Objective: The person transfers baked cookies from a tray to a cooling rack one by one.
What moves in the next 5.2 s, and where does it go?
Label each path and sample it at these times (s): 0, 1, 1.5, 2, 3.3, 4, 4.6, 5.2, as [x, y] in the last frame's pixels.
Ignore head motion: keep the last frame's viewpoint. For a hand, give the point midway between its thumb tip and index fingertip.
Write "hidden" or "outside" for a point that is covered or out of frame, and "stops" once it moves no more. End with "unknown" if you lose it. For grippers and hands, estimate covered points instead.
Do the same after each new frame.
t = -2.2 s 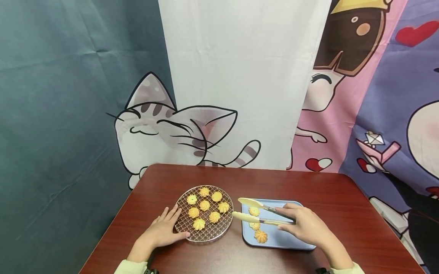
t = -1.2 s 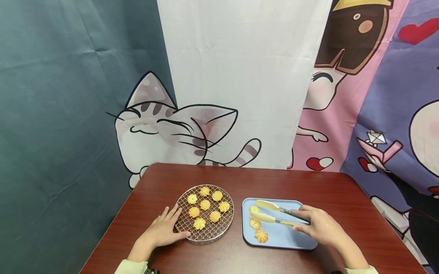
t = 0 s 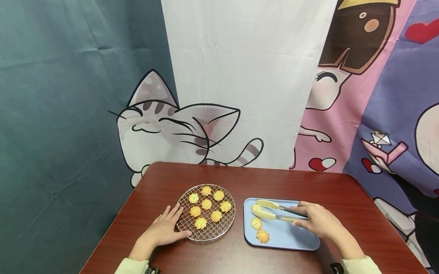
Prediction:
metal tongs with yellow tips: [282, 214] [271, 208] [252, 204] [232, 201] [210, 202] [208, 201] [216, 201] [239, 201]
pale yellow swirl cookie: [257, 209] [244, 204] [226, 202] [206, 202] [187, 204] [185, 205] stops
right hand: [292, 218] [280, 213] [261, 208] [240, 204] [218, 204] [215, 204] [223, 203] [247, 204]

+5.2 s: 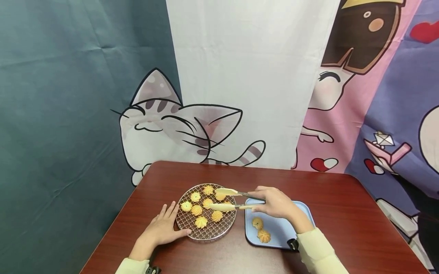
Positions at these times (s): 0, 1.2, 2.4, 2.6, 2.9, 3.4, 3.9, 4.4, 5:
metal tongs with yellow tips: [241, 201] [280, 220] [284, 222] [285, 221] [284, 220] [285, 221] [284, 218] [277, 216] [255, 213]
pale yellow swirl cookie: [257, 223] [257, 223] [257, 221] [258, 219] [259, 218] [259, 218] [258, 215] [250, 213] [228, 211]
right hand: [248, 204] [291, 226] [295, 228] [294, 227] [293, 226] [294, 226] [294, 224] [287, 222] [264, 217]

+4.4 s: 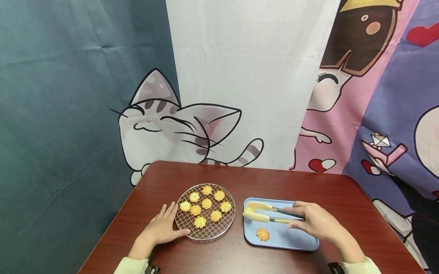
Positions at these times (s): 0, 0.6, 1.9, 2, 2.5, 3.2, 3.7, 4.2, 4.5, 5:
metal tongs with yellow tips: [276, 215] [254, 212] [214, 211] [212, 211] [208, 212] [216, 208] [230, 205] [244, 205] [252, 205] [270, 209]
pale yellow swirl cookie: [249, 212] [227, 211] [188, 215] [187, 215] [184, 218] [187, 220] stops
right hand: [285, 222] [263, 217] [222, 213] [220, 214] [216, 215] [224, 210] [238, 208] [251, 207] [260, 208] [280, 215]

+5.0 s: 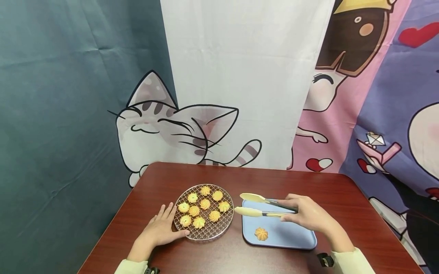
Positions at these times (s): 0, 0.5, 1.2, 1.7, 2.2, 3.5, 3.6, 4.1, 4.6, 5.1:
metal tongs with yellow tips: [268, 209] [282, 217] [287, 229] [288, 233] [288, 234] [264, 222] [260, 223] [245, 219] [240, 219] [241, 219]
golden orange swirl cookie: [261, 234] [261, 234] [261, 234] [261, 234] [261, 232] [237, 222] [235, 223] [222, 222] [218, 222] [217, 225]
right hand: [278, 214] [293, 222] [298, 234] [300, 237] [299, 239] [273, 228] [269, 228] [255, 224] [249, 223] [249, 222]

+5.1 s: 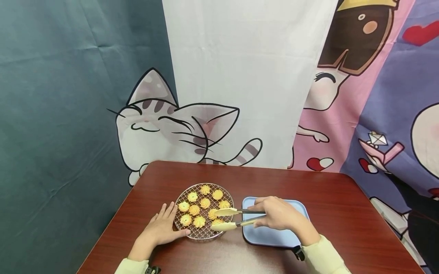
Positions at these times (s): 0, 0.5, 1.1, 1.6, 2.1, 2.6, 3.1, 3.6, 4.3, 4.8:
metal tongs with yellow tips: [241, 218] [251, 213] [268, 210] [283, 210] [295, 210] [310, 207] [321, 203] [330, 204] [333, 209] [333, 211]
right hand: [249, 222] [261, 218] [277, 216] [292, 215] [306, 215] [319, 214] [330, 209] [335, 211] [337, 213] [337, 214]

